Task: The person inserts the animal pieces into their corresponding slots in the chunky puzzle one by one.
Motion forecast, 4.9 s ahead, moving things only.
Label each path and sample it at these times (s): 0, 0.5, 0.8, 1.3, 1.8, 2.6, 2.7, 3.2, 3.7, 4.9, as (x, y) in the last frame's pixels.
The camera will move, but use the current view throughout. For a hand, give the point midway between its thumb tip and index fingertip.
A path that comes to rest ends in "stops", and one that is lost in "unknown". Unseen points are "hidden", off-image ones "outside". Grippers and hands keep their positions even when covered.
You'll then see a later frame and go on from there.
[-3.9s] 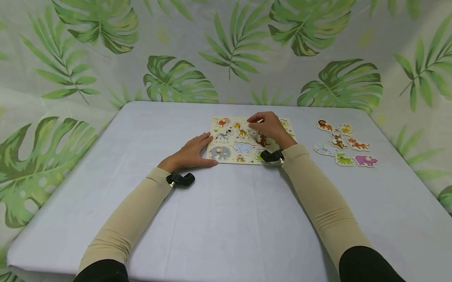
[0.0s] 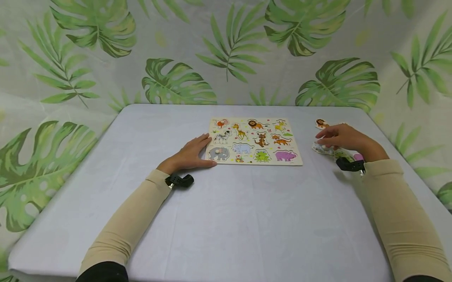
pale blue rhino puzzle piece: (323, 149) (323, 149) (323, 149) (323, 148) (323, 148) (320, 147) (319, 146) (315, 144) (310, 144) (297, 145)
right hand: (319, 140) (322, 144) (324, 145) (324, 147) (324, 148) (322, 146) (321, 146) (317, 144) (313, 144) (302, 144)

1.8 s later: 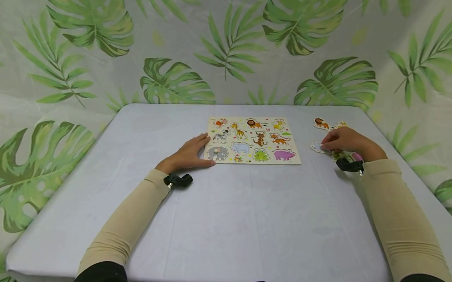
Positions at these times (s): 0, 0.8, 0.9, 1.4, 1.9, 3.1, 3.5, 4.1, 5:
pale blue rhino puzzle piece: (321, 147) (319, 146) (318, 145) (314, 143) (309, 143) (296, 144) (292, 145) (287, 146) (279, 144)
right hand: (322, 147) (321, 146) (320, 145) (316, 143) (312, 143) (301, 143) (296, 145) (290, 146) (283, 144)

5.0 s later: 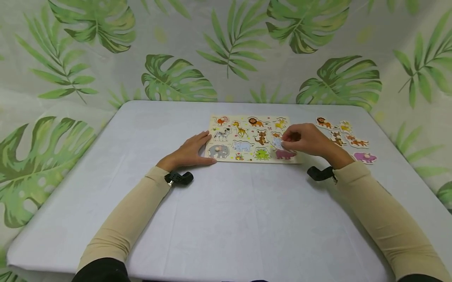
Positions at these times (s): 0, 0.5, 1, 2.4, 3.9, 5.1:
pale blue rhino puzzle piece: (281, 143) (269, 139) (256, 138) (247, 137) (244, 144) (241, 145)
right hand: (285, 143) (274, 138) (261, 138) (252, 137) (248, 142) (245, 144)

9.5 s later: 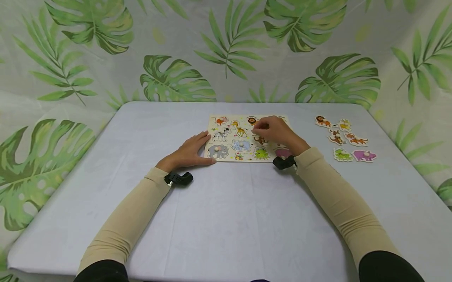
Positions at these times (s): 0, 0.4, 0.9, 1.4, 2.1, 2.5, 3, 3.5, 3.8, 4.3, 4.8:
right hand: (256, 132) (262, 128) (269, 125) (273, 122) (276, 117) (287, 110) (301, 110) (315, 111) (320, 112) (324, 116) (326, 119)

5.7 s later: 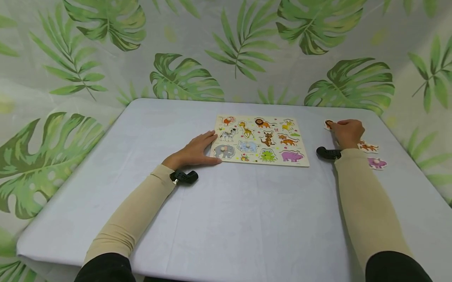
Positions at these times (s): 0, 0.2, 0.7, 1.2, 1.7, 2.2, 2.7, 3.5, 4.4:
lion puzzle piece: (332, 125) (332, 126) (332, 126) (332, 125) (332, 121) (332, 115) (328, 107) (312, 104) (290, 106)
right hand: (334, 124) (335, 125) (336, 125) (335, 126) (335, 120) (336, 114) (331, 107) (316, 103) (294, 105)

